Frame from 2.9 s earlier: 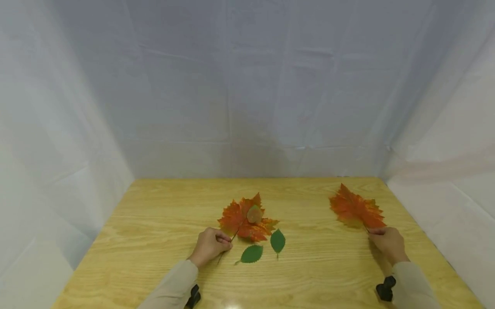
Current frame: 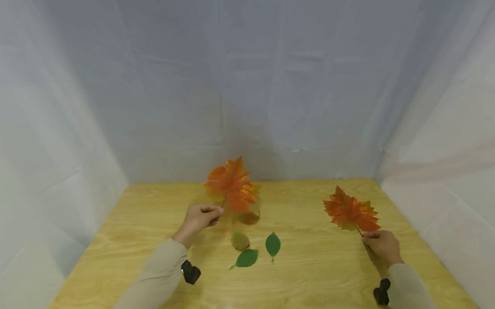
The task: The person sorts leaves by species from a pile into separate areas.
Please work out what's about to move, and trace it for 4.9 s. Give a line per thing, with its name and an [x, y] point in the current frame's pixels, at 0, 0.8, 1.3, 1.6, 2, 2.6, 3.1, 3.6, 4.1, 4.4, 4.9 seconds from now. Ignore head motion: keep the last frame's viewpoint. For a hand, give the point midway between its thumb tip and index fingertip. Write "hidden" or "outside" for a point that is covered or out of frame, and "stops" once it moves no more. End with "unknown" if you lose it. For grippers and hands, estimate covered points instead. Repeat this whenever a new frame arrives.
large orange maple leaf: [231, 186] [296, 197] [300, 214] stops
left hand: [218, 208] [289, 218] [302, 232] [300, 234] [298, 232] [297, 232] [297, 232] [299, 232] [301, 232] [296, 220] [244, 208]

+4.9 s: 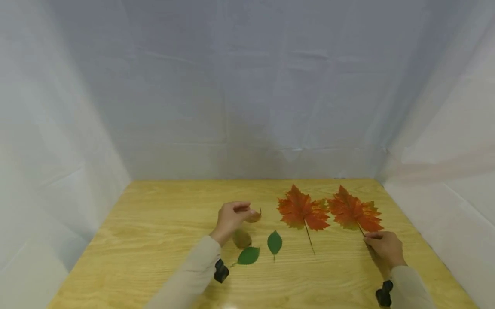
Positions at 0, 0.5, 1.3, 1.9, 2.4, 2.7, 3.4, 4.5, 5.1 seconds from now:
small reddish-green leaf: [254, 217] [254, 217] [254, 217] [254, 217] [254, 217] [254, 217] [251, 216] [257, 206] [261, 205]
left hand: [246, 206] [231, 229] stops
right hand: [355, 235] [355, 235] [355, 235] [356, 233] [312, 202] [273, 201] [252, 212] [253, 206] [253, 210]

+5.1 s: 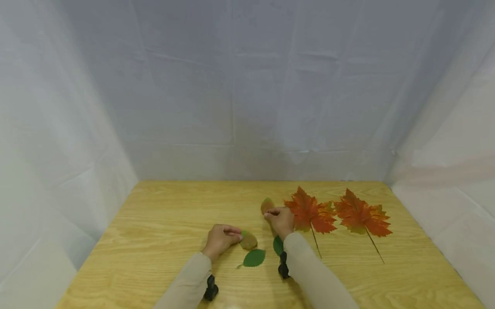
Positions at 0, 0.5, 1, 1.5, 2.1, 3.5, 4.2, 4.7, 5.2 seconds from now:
small green-brown leaf: [248, 240] [249, 241] [249, 240] [242, 225] [247, 208] stops
left hand: [236, 232] [237, 235] [237, 235] [233, 218] [236, 201] [238, 203] [238, 203] [233, 200] [235, 231]

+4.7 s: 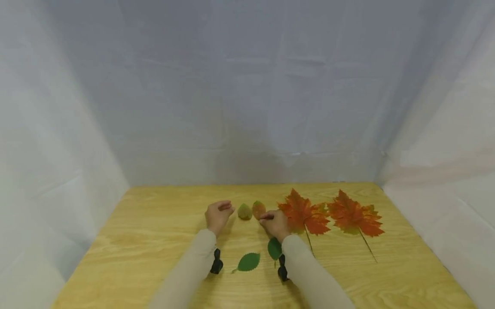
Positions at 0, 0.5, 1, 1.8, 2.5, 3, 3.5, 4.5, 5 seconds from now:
dark green oval leaf: [275, 248] [275, 248] [275, 248] [275, 248] [275, 248] [275, 247] [275, 247] [265, 246] [271, 235]
left hand: [227, 203] [229, 234] [230, 265] stops
right hand: [254, 217] [253, 217] [254, 218] [255, 217] [270, 242] [266, 261] [266, 262] [272, 255] [274, 247]

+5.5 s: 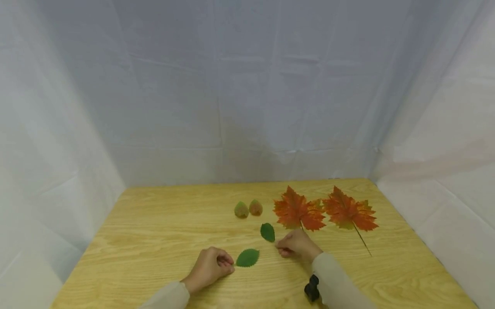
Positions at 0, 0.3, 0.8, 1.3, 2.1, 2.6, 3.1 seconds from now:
green oval leaf: [247, 257] [247, 258] [247, 258] [247, 258] [248, 249] [249, 230] [250, 234]
left hand: [229, 264] [229, 263] [229, 263] [229, 263] [230, 254] [233, 233] [238, 246]

